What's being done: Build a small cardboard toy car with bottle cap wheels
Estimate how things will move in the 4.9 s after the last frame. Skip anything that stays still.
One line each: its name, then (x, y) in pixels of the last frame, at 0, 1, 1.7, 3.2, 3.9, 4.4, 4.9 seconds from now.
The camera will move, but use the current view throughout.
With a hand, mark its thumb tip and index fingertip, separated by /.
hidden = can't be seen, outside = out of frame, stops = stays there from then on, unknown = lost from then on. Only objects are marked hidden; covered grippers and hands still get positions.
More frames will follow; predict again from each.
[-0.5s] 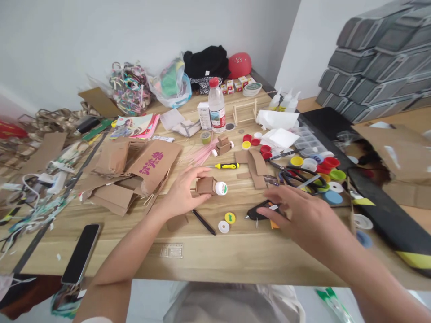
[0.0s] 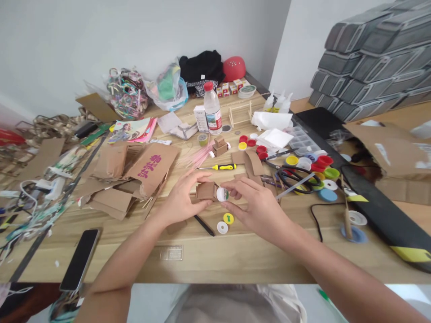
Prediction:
small cardboard car body with axle and white wheel: (207, 191) (207, 192) (204, 185) (201, 186) (193, 180) (191, 183) (189, 184)
left hand: (209, 200)/(211, 175) (207, 199)/(212, 178) (203, 192)/(208, 173) (192, 195)/(186, 194) (181, 186)/(167, 191) (181, 188)/(164, 196) (178, 190)/(161, 197)
right hand: (223, 199)/(216, 191) (223, 199)/(216, 189) (230, 197)/(224, 178) (230, 189)/(227, 193) (250, 152)/(264, 169) (206, 185)/(197, 175) (206, 187)/(199, 178)

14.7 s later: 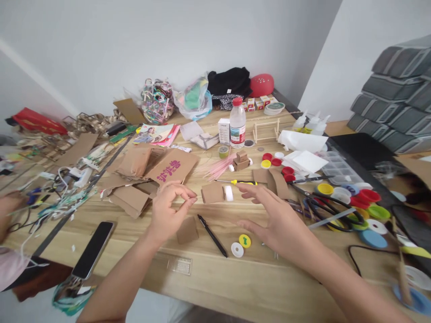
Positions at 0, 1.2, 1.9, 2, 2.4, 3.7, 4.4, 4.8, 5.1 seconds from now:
small cardboard car body with axle and white wheel: (213, 193) (222, 203) (222, 203) (220, 201) (212, 199) stops
white bottle cap with green print: hidden hidden hidden hidden hidden hidden (347, 193) (352, 189) (307, 225)
left hand: (192, 195)/(186, 203) (207, 204)/(191, 208) (206, 205)/(192, 209) (204, 204)/(192, 211) (199, 208)/(195, 213) (202, 225)/(190, 231) (232, 226)/(228, 243) (236, 233)/(234, 243) (250, 253)/(251, 248)
right hand: (238, 214)/(230, 188) (237, 209)/(231, 201) (237, 213)/(234, 192) (240, 220)/(240, 192) (236, 244)/(233, 218) (262, 251)/(253, 231) (337, 193)/(336, 197) (347, 187)/(356, 192) (300, 217)/(302, 215)

